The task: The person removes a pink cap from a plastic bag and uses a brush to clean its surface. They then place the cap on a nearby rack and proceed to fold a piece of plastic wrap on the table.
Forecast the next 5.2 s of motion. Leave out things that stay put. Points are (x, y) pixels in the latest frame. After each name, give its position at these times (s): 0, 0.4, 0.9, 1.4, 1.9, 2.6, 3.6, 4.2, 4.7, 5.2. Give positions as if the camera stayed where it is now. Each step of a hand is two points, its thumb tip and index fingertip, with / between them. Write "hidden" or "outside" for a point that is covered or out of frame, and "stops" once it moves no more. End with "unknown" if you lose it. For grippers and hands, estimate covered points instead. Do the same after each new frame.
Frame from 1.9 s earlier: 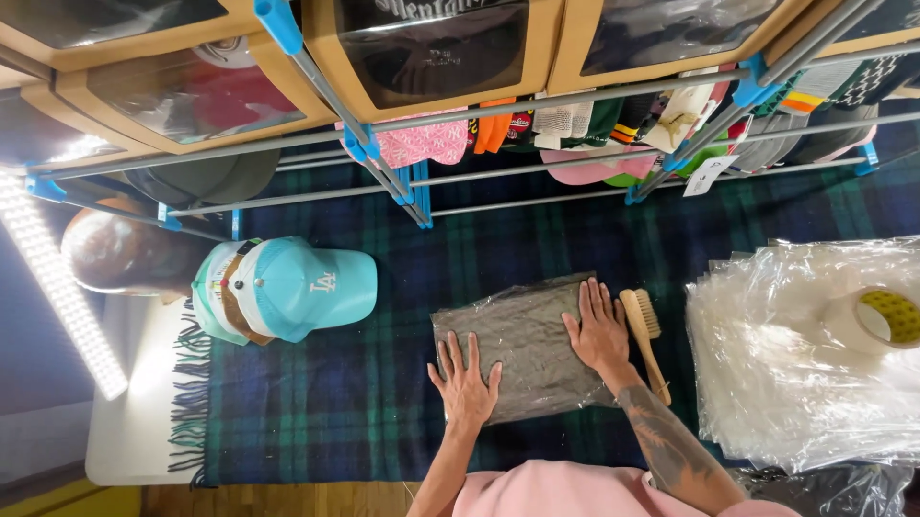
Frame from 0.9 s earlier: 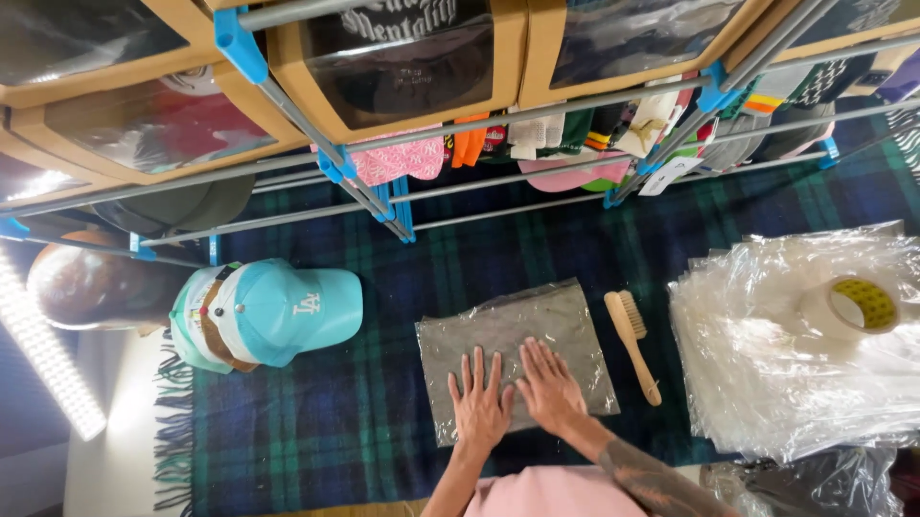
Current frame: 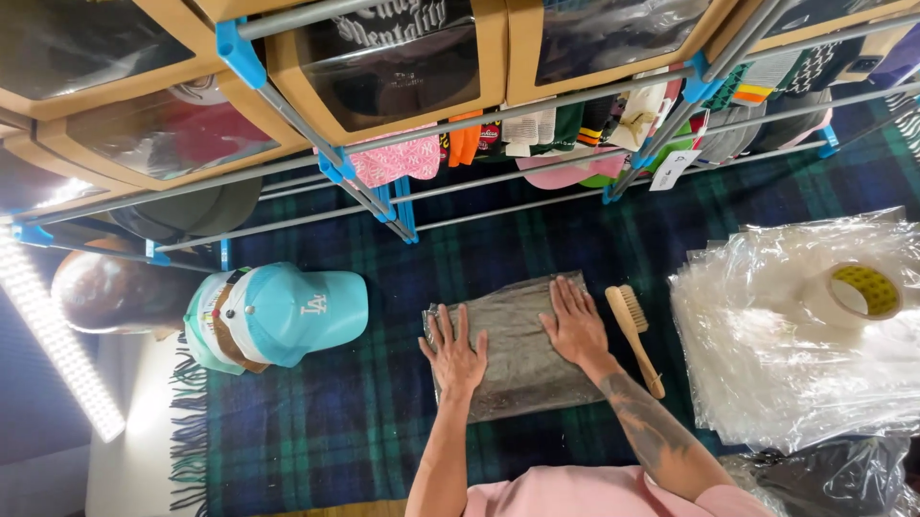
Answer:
clear plastic bag: (515, 348) (517, 359) (525, 372) (513, 366) (523, 360) (527, 377) (512, 357) (514, 370) (535, 356) (809, 225)
left hand: (485, 334)/(462, 308) (500, 355)/(482, 327) (497, 426)/(457, 405) (592, 401)/(602, 364) (592, 324)/(584, 285) (488, 404)/(459, 375) (510, 370)/(495, 338) (451, 381)/(428, 374) (468, 376)/(470, 370) (695, 249)/(690, 245)
right hand: (540, 317)/(553, 283) (515, 341)/(523, 307) (445, 353)/(430, 323) (584, 398)/(595, 363) (592, 408)/(607, 376) (555, 370)/(562, 329) (518, 356)/(523, 324) (583, 365)/(613, 343) (632, 327)/(636, 338) (860, 319)/(879, 304)

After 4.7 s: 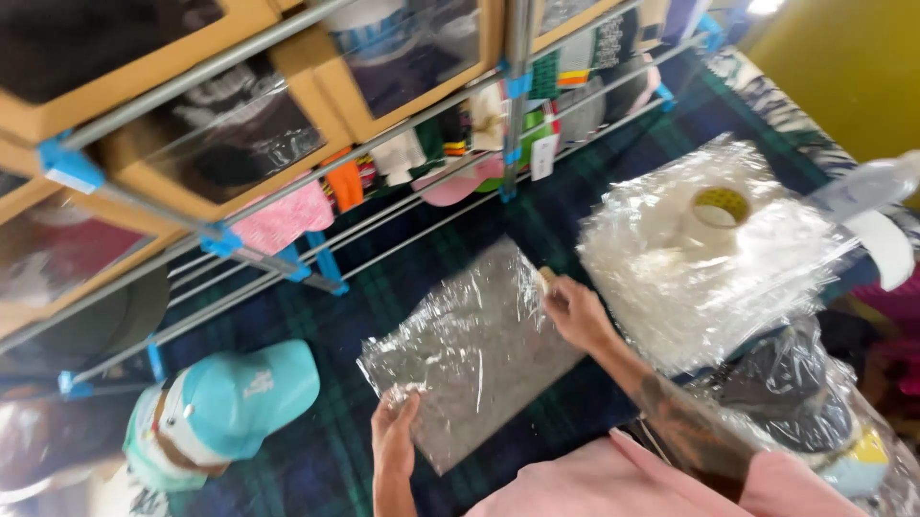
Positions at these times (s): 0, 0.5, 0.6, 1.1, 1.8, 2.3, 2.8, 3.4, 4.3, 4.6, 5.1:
clear plastic bag: (471, 352) (638, 167) (655, 166) (717, 189) (695, 232) (715, 249) (723, 251) (723, 263) (718, 259) (714, 258) (712, 263)
roll of clear tape with yellow core: (717, 213) (717, 213) (716, 210) outside (786, 227) stops
left hand: (418, 392)/(418, 385) (562, 213)/(558, 211) (582, 209)/(577, 207) (654, 205)/(645, 205) (631, 200)/(620, 173) (635, 222)/(631, 212) (737, 291)/(718, 245) (726, 333)/(706, 275) (720, 274)/(681, 224) (707, 274)/(677, 223) (739, 212)/(746, 193)
right hand: (546, 297)/(552, 306) (720, 229)/(729, 212) (715, 237)/(717, 227) outside (730, 234)/(761, 248) (731, 268)/(747, 287) (766, 247)/(772, 216) (759, 257)/(787, 227) (695, 294)/(773, 245) (689, 292)/(763, 246) (714, 310)/(744, 283)

